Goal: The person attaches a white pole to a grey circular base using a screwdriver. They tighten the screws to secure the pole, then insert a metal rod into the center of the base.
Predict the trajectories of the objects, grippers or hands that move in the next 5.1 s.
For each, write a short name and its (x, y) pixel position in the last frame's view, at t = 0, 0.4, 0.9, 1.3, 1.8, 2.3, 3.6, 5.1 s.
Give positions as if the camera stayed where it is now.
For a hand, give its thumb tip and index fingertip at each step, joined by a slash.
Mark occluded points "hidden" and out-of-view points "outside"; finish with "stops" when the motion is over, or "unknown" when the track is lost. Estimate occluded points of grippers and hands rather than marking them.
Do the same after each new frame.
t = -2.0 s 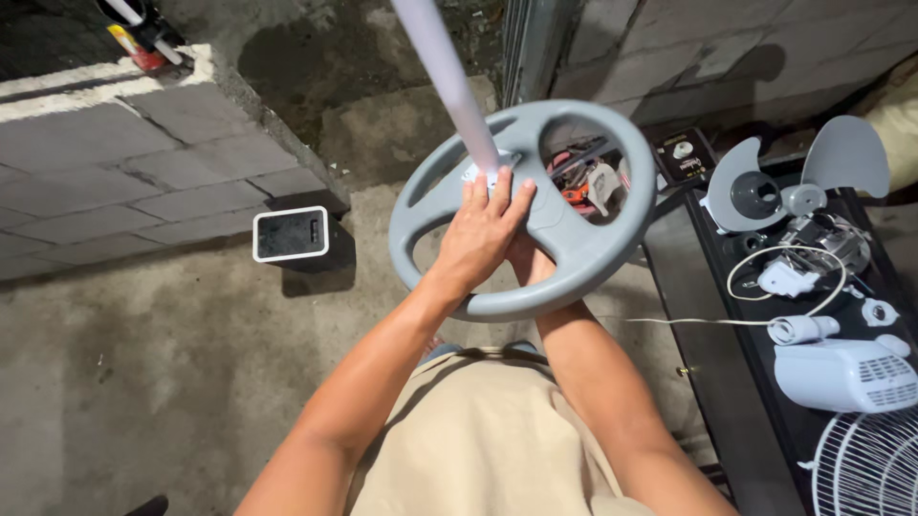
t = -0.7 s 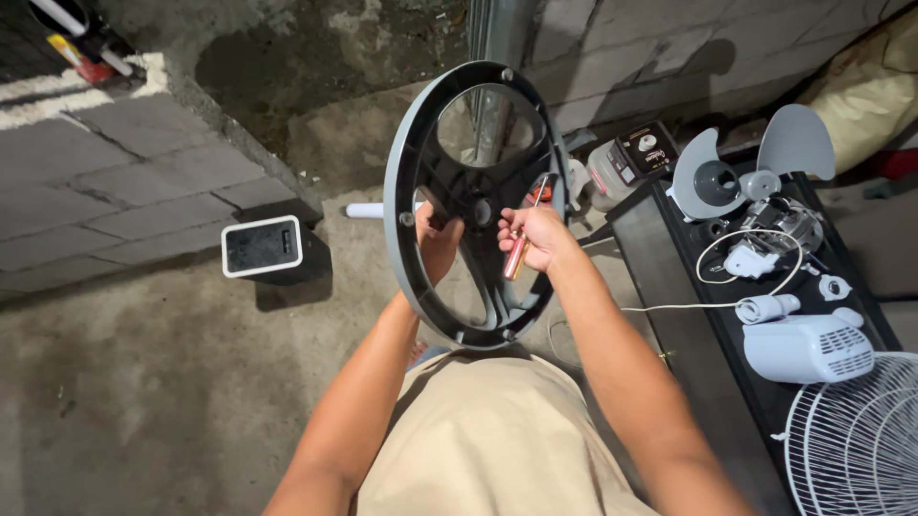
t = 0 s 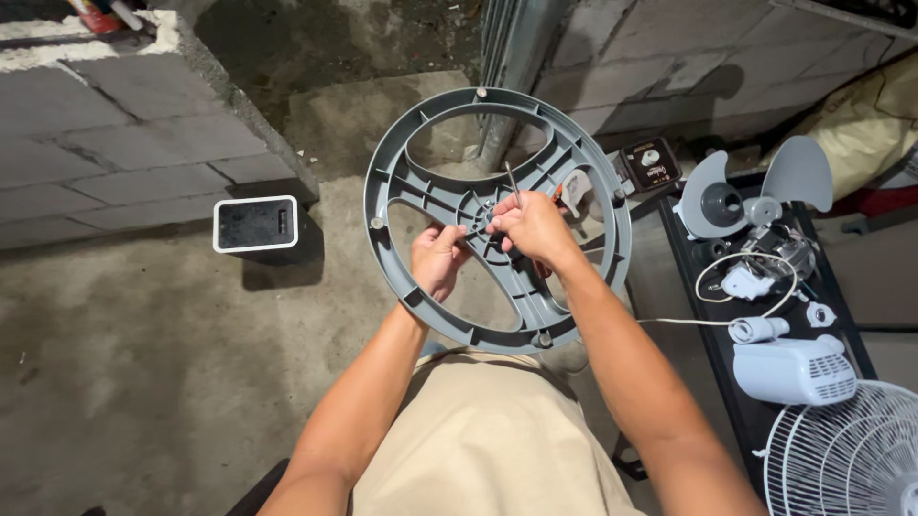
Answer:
grey round fan base with white pole: (491, 218) (491, 219) (492, 218) (492, 221) (493, 221) (491, 222) (498, 238) (471, 239)
red-handled screwdriver: (526, 222) (501, 206) (485, 212) (503, 200) (501, 203) (497, 210) (470, 168) (456, 226)
left hand: (461, 225)/(461, 226) (463, 226)/(462, 226) (464, 224)/(467, 218) (465, 227)/(469, 222) (464, 230)/(468, 224) (465, 231)/(467, 225) (489, 237)/(493, 228) (479, 240)/(486, 236)
right hand: (495, 220)/(495, 217) (492, 215)/(478, 211) (485, 221)/(481, 219) (480, 225)/(477, 218) (477, 229)/(485, 216) (477, 226)/(484, 221) (410, 134)/(455, 172) (412, 210)/(434, 213)

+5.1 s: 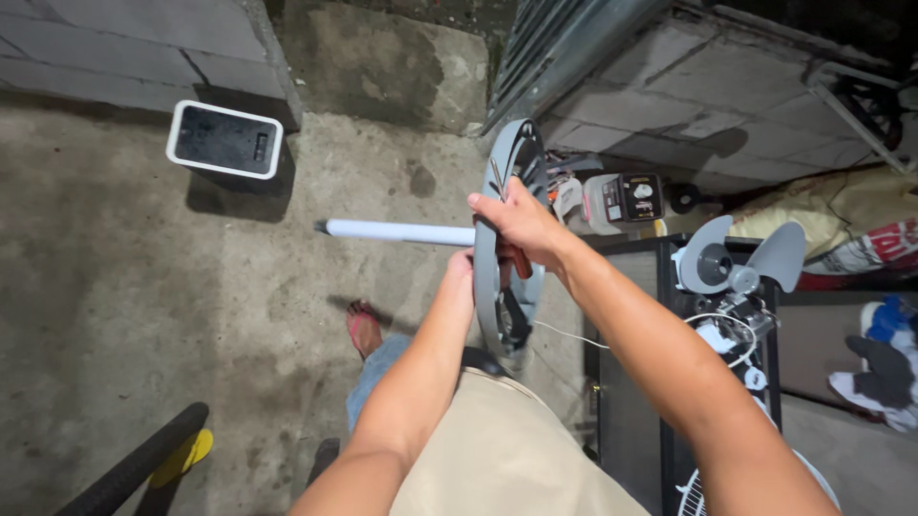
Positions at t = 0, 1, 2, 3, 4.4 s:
grey round fan base with white pole: (502, 238) (492, 215) (487, 222) (562, 268) (553, 276)
red-handled screwdriver: (511, 229) (532, 251) (606, 307) (694, 376) (615, 309)
left hand: (496, 236)/(506, 235) (449, 217)/(460, 209) (471, 214)/(470, 205) (550, 266)/(538, 243) (545, 278)/(533, 253)
right hand: (472, 198)/(491, 207) (519, 218)/(523, 203) (595, 273)/(590, 277) (684, 359)/(688, 356) (577, 303)/(576, 293)

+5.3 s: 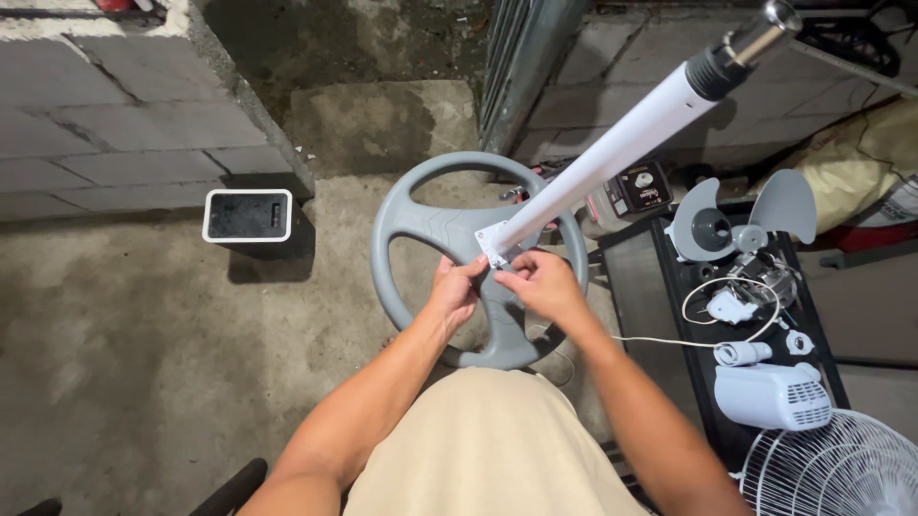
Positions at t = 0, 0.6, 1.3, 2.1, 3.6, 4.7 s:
grey round fan base with white pole: (485, 251) (480, 246) (464, 243) (460, 243) (462, 239) (459, 235)
red-handled screwdriver: (534, 264) (558, 266) (522, 242) (509, 240) (497, 238) (495, 234)
small metal screw: (498, 267) (488, 259) (473, 252) stops
left hand: (482, 257)/(473, 241) (475, 252)/(466, 237) (459, 249)/(447, 242) (457, 248)/(445, 243) (460, 246)/(448, 228) (459, 244)/(449, 228)
right hand: (498, 276)/(511, 272) (556, 283)/(554, 260) (522, 249)/(521, 234) (509, 249)/(507, 234) (484, 233)/(490, 212) (487, 227)/(492, 209)

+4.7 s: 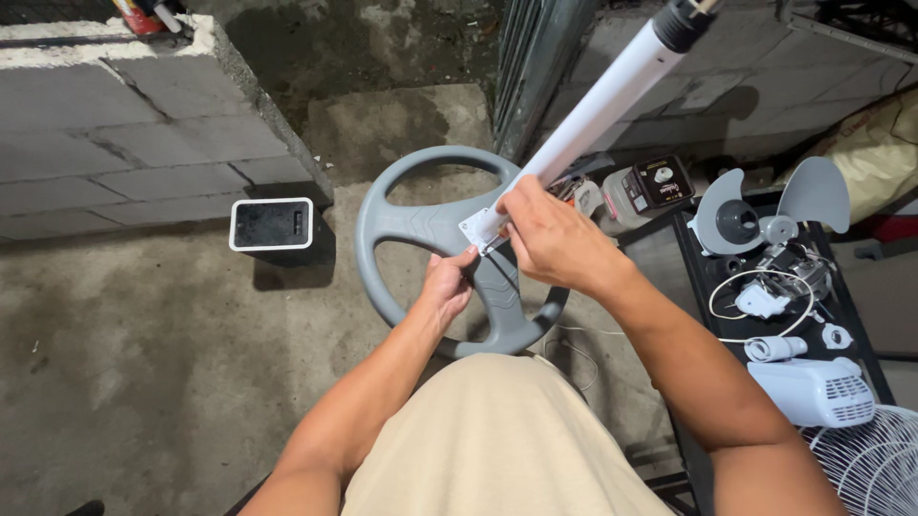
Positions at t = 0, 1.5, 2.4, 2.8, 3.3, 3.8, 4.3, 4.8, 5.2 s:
grey round fan base with white pole: (473, 239) (469, 239) (463, 237) stops
left hand: (474, 248)/(463, 232) (455, 239)/(469, 235) stops
right hand: (502, 229)/(507, 211) (491, 231)/(495, 213) (475, 223)/(481, 207) (477, 226)/(487, 212) (486, 231)/(479, 207) (491, 238)/(474, 207) (474, 231)/(479, 207) (490, 226)/(487, 207) (486, 234)/(483, 208)

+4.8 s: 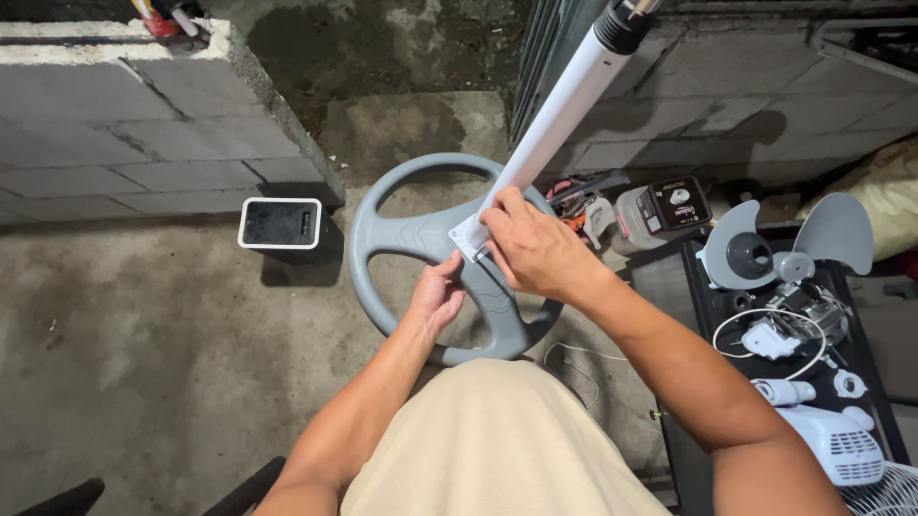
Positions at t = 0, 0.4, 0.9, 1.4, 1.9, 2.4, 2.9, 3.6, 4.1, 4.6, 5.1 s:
left hand: (456, 252)/(463, 243) (457, 249)/(465, 242) (459, 247)/(468, 242) (459, 249)/(461, 240) (458, 249)/(460, 239) (457, 247)/(459, 241) (458, 246)/(462, 241) (455, 248)/(461, 244) (454, 235)/(469, 237) (458, 235)/(476, 236) (460, 232)/(480, 234)
right hand: (491, 241)/(488, 221) (486, 248)/(484, 222) (486, 233)/(503, 225) (485, 239)/(494, 221) (493, 240)/(491, 219) (491, 233)/(499, 213) (491, 234)/(496, 217) (491, 235)/(494, 216) (490, 233)/(495, 219) (487, 231)/(500, 215) (490, 232)/(508, 221)

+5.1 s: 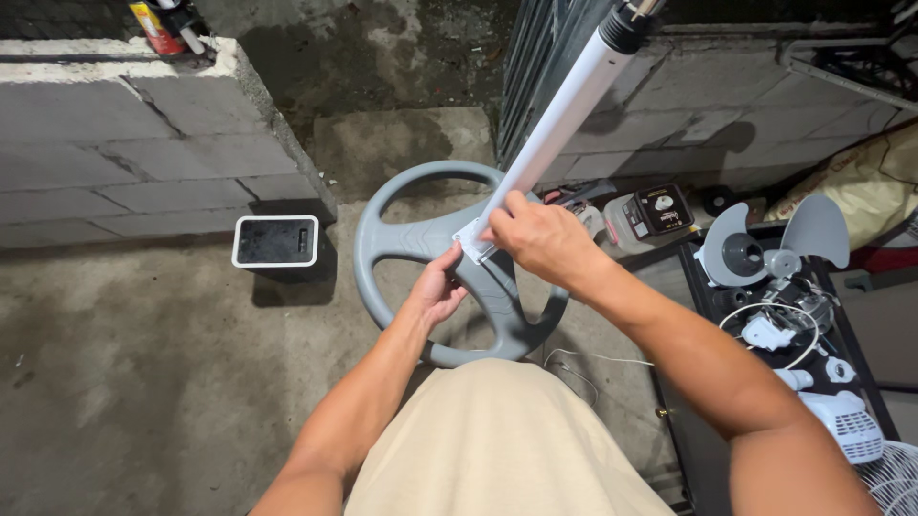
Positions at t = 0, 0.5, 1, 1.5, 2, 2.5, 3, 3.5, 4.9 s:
grey round fan base with white pole: (466, 249) (464, 252) (459, 253) (458, 254) (461, 252) (459, 253) (469, 253) (462, 257) (483, 262)
red-handled screwdriver: (502, 245) (500, 244) (496, 246) (494, 245) (499, 248) (496, 253) (508, 249) (564, 230) (514, 246)
left hand: (455, 242)/(475, 244) (457, 248)/(471, 246) (458, 251)/(470, 249) (456, 253)/(468, 252) (461, 255)/(472, 254) (463, 260)/(470, 255) (474, 257)/(481, 255) (462, 258)/(471, 254) (515, 217)/(502, 164)
right hand: (489, 240)/(507, 228) (500, 250)/(516, 236) (497, 254)/(504, 232) (515, 249)/(502, 241) (512, 253)/(517, 246) (510, 256)/(515, 246) (519, 252)/(525, 248) (562, 237)/(557, 213) (489, 239)/(492, 236)

